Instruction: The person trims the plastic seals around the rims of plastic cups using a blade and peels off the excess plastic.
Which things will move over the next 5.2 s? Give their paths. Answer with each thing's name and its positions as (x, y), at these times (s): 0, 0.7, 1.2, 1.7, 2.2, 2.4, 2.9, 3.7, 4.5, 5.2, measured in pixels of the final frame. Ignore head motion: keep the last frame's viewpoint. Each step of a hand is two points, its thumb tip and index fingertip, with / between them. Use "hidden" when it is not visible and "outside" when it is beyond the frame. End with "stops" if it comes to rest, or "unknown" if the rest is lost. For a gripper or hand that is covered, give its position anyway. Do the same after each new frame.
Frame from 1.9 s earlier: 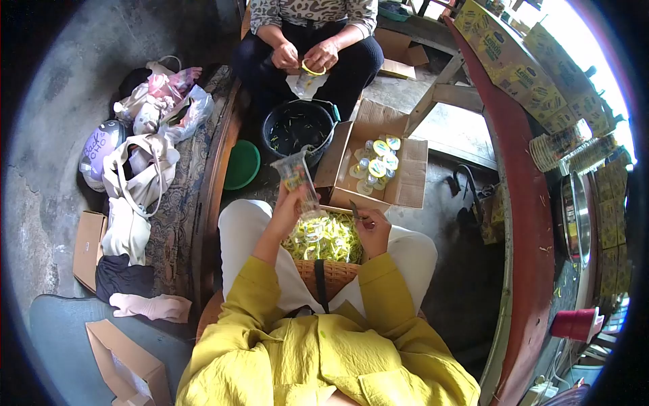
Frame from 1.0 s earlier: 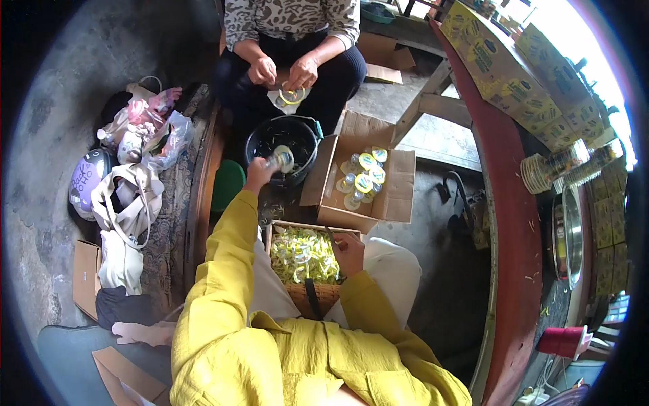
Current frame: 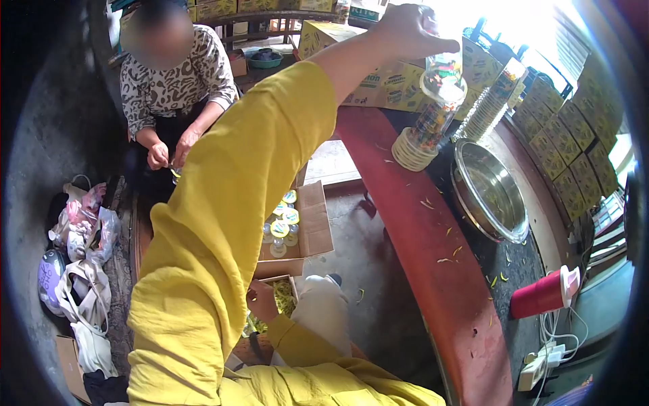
clear printed plastic cup: (442, 63) (444, 102) (439, 108) stops
plastic cup with yellow lemon seal: hidden hidden hidden hidden hidden hidden (270, 271) (263, 225) (195, 312) (207, 306)
small metal blade: hidden hidden hidden hidden hidden hidden hidden hidden (217, 307) (194, 308)
left hand: (450, 55)/(431, 33) (443, 141)/(431, 109) (407, 139)/(393, 91) (256, 245)/(257, 245) (263, 262)/(263, 262) (267, 249)/(266, 248) (270, 280)/(274, 276) (272, 240)/(256, 207) (213, 321)/(166, 292) (224, 316)/(191, 298)
right hand: (243, 294)/(241, 286) (243, 292)/(242, 283) (243, 302)/(241, 292) (251, 311)/(247, 307) (262, 308)/(259, 303) (259, 309)/(256, 304) (257, 312)/(254, 308) (257, 326)/(252, 324) (230, 317)/(223, 304) (211, 317)/(199, 310)

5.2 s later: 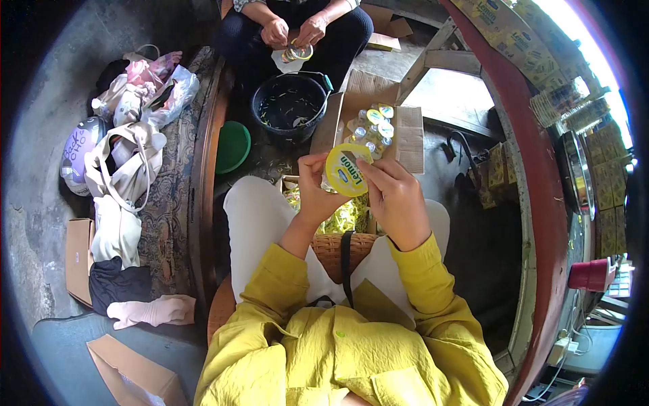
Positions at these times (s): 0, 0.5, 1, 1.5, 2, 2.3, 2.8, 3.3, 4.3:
plastic cup with yellow lemon seal: (345, 171) (340, 166) (333, 157) (329, 159) (330, 162) (330, 163) (331, 162) (329, 159) (278, 103)
small metal blade: (352, 160) (347, 153) (345, 158) (351, 154) hidden hidden hidden (336, 152) (363, 144)
left hand: (361, 188)/(327, 156) (356, 183)/(322, 151) (348, 173)/(314, 143) (340, 181)/(315, 140) (341, 187)/(320, 143) (342, 187)/(321, 144) (342, 185)/(319, 142) (340, 185)/(317, 141) (291, 110)/(262, 95)
right hand: (372, 177)/(363, 163) (367, 178)/(355, 157) (367, 178)/(355, 162) (384, 163)/(366, 154) (353, 164)/(339, 157) (351, 164)/(343, 160) (353, 161)/(346, 161) (354, 156)/(345, 156) (370, 154)/(372, 142)

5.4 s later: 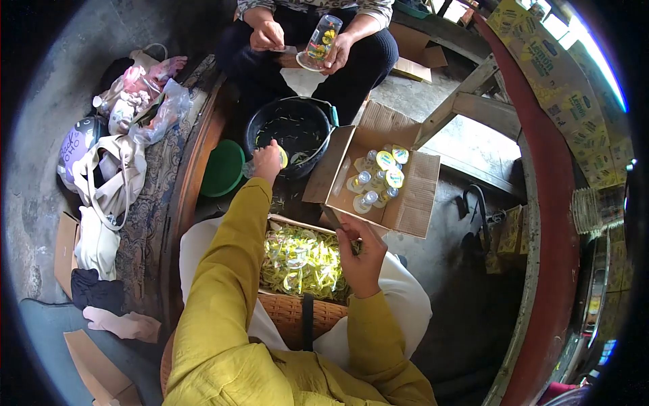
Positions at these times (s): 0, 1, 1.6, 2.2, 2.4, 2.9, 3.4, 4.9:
plastic cup with yellow lemon seal: (270, 161) (275, 155) (275, 156) (271, 148) (273, 147) (270, 149) (267, 134) (251, 262)
small metal blade: (333, 218) (335, 218) (332, 219) (331, 219) (334, 219) (334, 220) (334, 220) (312, 258)
left hand: (279, 166)/(273, 145) (264, 167)/(269, 148) (268, 162)/(269, 148) (274, 148)/(264, 139) (278, 152)/(265, 143) (272, 155)/(262, 145) (270, 153)/(257, 133) (265, 303)/(249, 240)
right hand: (342, 232)/(345, 216) (344, 231)/(346, 217) (342, 231)/(343, 221) (342, 234)/(341, 221) (345, 233)/(344, 222) (344, 234)/(343, 222) (345, 234)/(346, 218) (332, 260)/(320, 262)

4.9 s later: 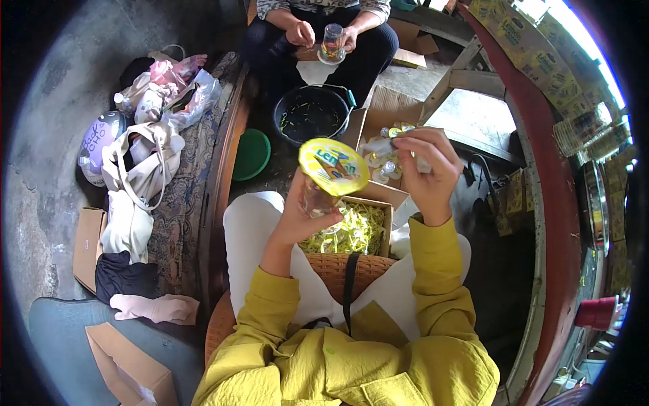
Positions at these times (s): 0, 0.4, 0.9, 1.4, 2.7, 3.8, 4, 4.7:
plastic cup with yellow lemon seal: (327, 181) (343, 180) (351, 178) (352, 178) (361, 191) (361, 184) (361, 189) (376, 182)
small metal blade: (390, 145) (371, 169) (378, 164) (379, 164) (391, 164) (392, 159) (376, 174) (397, 166)
left hand: (340, 216)/(323, 165) (347, 209)/(334, 175) (357, 205)/(339, 169) (347, 199)/(336, 168) (361, 231)/(363, 193) (363, 217)/(357, 184) (357, 229)/(363, 206) (370, 214)/(371, 179)
right hand: (402, 149)/(399, 142) (399, 175)/(394, 168) (396, 172)/(394, 163) (396, 169)/(395, 143) (390, 168)/(401, 141) (400, 169)/(403, 140) (395, 173)/(403, 144) (411, 177)/(423, 147)

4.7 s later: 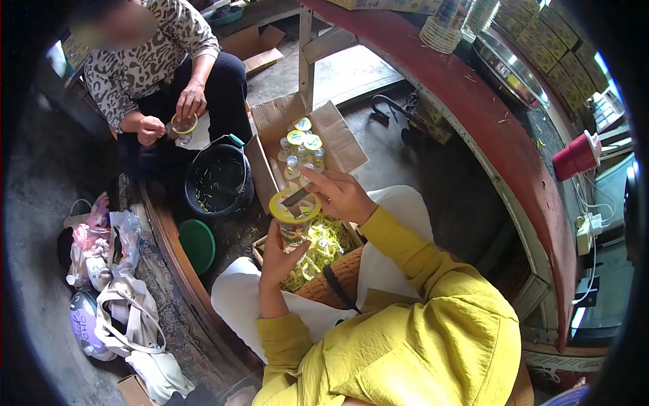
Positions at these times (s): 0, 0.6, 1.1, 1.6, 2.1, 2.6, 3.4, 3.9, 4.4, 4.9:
plastic cup with yellow lemon seal: (294, 214) (284, 221) (277, 222) (272, 221) (273, 223) (273, 223) (280, 225) (287, 227) (292, 231) (294, 246)
small metal blade: (296, 197) (288, 210) (284, 215) (287, 208) (290, 206) (277, 211) (273, 214) (283, 214) (283, 217) (281, 239)
left hand: (308, 242)/(289, 214) (299, 235)/(278, 220) (292, 236)/(269, 221) (282, 235)/(256, 222) (277, 237)/(251, 225) (279, 237)/(253, 225) (291, 244)/(271, 224) (294, 248)/(275, 226) (305, 261)/(289, 231) (307, 293)/(313, 260)
right hand: (316, 192)/(303, 167) (314, 197)/(298, 178) (308, 202)/(289, 186) (310, 196)/(287, 176) (322, 193)/(289, 173) (303, 204)/(276, 186) (296, 205)/(269, 191) (309, 204)/(281, 192) (302, 213)/(276, 202) (296, 222)/(273, 215)

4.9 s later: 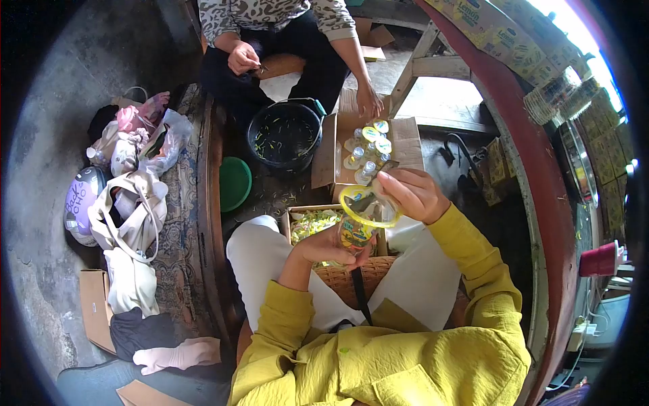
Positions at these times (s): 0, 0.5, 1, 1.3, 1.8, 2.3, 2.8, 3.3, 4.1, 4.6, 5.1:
plastic cup with yellow lemon seal: (363, 216) (366, 196) (366, 205) (364, 213) (366, 218) (365, 222) (365, 223) (364, 221) (361, 202) (359, 201) (361, 207)
small metal blade: (366, 200) (376, 184) (381, 190) (379, 204) (375, 210) (385, 200) (385, 197) (383, 200) (378, 188) (377, 189) (379, 193)
left hand: (353, 266)/(373, 238) (356, 224)/(352, 185) (363, 240)/(362, 201) (365, 251)/(366, 220) (360, 248)/(365, 215) (357, 250)/(365, 214) (359, 252)/(364, 220) (357, 252)/(363, 224) (359, 222)/(349, 184) (360, 223)/(350, 185) (354, 222)/(348, 189)
right hand: (383, 193)/(378, 173) (394, 182)/(391, 158) (395, 189)/(387, 168) (396, 194)/(389, 176) (397, 202)/(393, 179) (403, 200)/(395, 180) (396, 199)/(393, 178) (394, 203)/(394, 172) (399, 189)/(394, 164) (397, 190)/(393, 161) (398, 198)/(383, 184)

